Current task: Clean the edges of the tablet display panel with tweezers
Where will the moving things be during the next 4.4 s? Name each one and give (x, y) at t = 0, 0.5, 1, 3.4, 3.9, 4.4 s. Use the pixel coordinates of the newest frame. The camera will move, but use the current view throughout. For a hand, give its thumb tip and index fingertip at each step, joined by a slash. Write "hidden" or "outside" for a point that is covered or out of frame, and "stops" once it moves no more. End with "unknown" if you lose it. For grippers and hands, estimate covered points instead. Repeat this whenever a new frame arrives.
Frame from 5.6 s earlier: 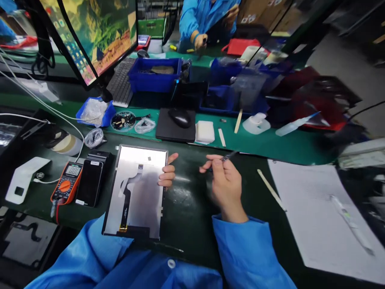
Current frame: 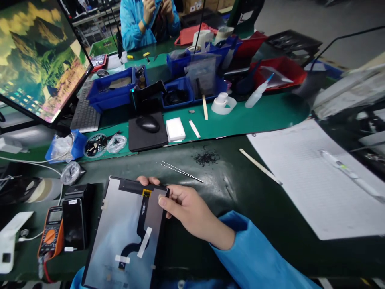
tablet display panel: (126, 234) (130, 239) (134, 248) (139, 233) (138, 233) (136, 240)
right hand: (158, 197)/(167, 209) (165, 190)/(158, 195) (169, 195)/(164, 202) (161, 196)/(166, 205) (158, 194)/(163, 202) (161, 193)/(160, 198)

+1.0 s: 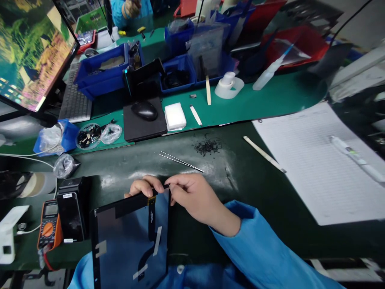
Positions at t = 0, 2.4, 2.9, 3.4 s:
tablet display panel: (131, 245) (137, 228) (135, 228) (134, 236)
right hand: (168, 188)/(163, 195) (159, 189)/(164, 198) (156, 188)/(161, 195) (159, 186)/(158, 190)

